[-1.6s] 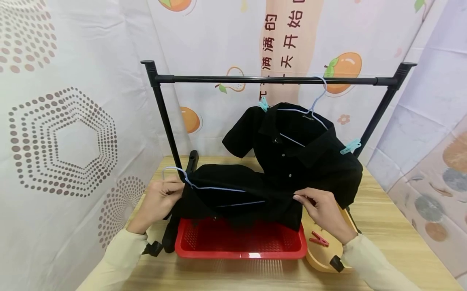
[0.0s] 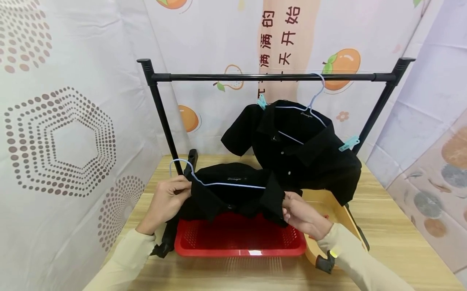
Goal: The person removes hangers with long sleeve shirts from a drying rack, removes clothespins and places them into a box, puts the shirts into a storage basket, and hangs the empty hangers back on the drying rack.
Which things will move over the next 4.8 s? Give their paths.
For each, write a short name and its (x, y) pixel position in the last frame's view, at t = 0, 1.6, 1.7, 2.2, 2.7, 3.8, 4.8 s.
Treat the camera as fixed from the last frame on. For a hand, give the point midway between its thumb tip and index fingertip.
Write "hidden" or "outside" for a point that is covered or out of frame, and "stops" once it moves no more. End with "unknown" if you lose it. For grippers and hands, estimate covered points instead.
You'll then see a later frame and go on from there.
light blue wire hanger: (208, 188) (205, 186) (206, 187) (209, 190) (209, 190) (216, 195) (249, 188)

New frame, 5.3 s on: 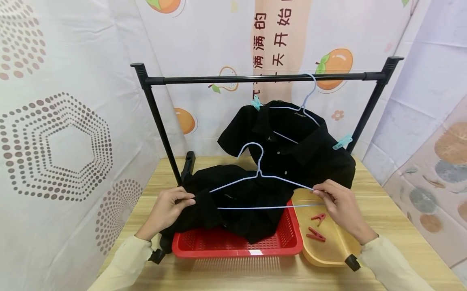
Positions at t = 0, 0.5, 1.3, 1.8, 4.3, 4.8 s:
light blue wire hanger: (259, 188) (268, 187) (267, 181) (274, 174) hidden hidden
left hand: (192, 203) (187, 206) (188, 214) (179, 211) (178, 219) (178, 219)
right hand: (315, 194) (324, 194) (323, 193) (329, 190) unknown

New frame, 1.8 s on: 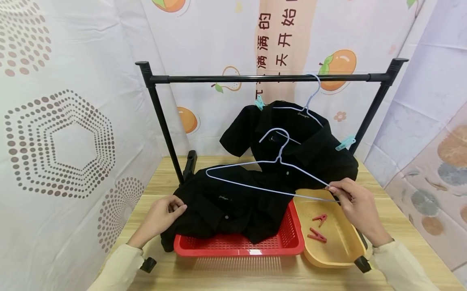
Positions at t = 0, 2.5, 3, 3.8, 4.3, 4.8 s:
light blue wire hanger: (277, 174) hidden hidden (381, 124) (370, 121) (364, 122)

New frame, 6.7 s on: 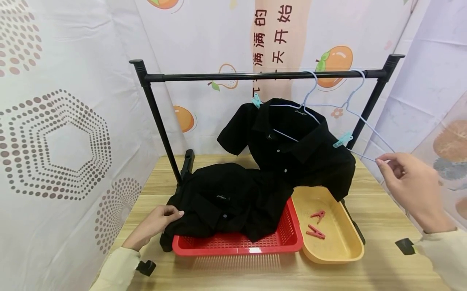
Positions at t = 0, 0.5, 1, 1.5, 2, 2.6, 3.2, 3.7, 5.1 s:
left hand: (178, 218) (178, 218) (178, 218) (178, 219) (177, 219) (174, 217) (209, 199) (190, 202) (179, 166)
right hand: (382, 162) (356, 171) (324, 186) (300, 199) (286, 207) (281, 204) (282, 205) (282, 202) (277, 171)

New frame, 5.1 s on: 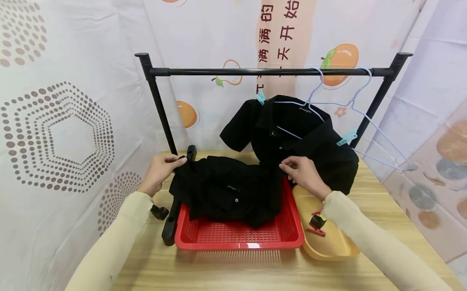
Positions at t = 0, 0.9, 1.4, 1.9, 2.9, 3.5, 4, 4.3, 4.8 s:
left hand: (182, 161) (189, 182) (199, 174) (195, 175) (194, 195) (196, 203) (201, 176) (208, 171) (204, 176)
right hand: (280, 168) (268, 195) (262, 171) (263, 172) (267, 189) (270, 208) (266, 184) (262, 178) (260, 176)

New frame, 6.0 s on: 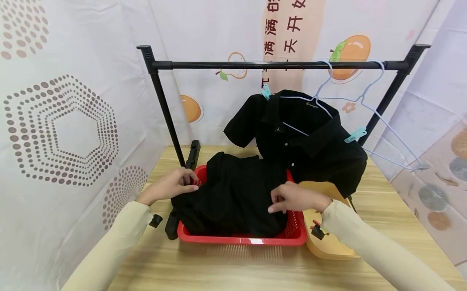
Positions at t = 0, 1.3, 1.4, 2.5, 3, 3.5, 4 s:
black collared shirt: (233, 198) (237, 204) stops
left hand: (194, 189) (213, 207) (212, 209) (201, 209) (202, 202) (198, 195) (180, 203)
right hand: (273, 210) (265, 206) (265, 206) (277, 213) (278, 214) (277, 204) (285, 196)

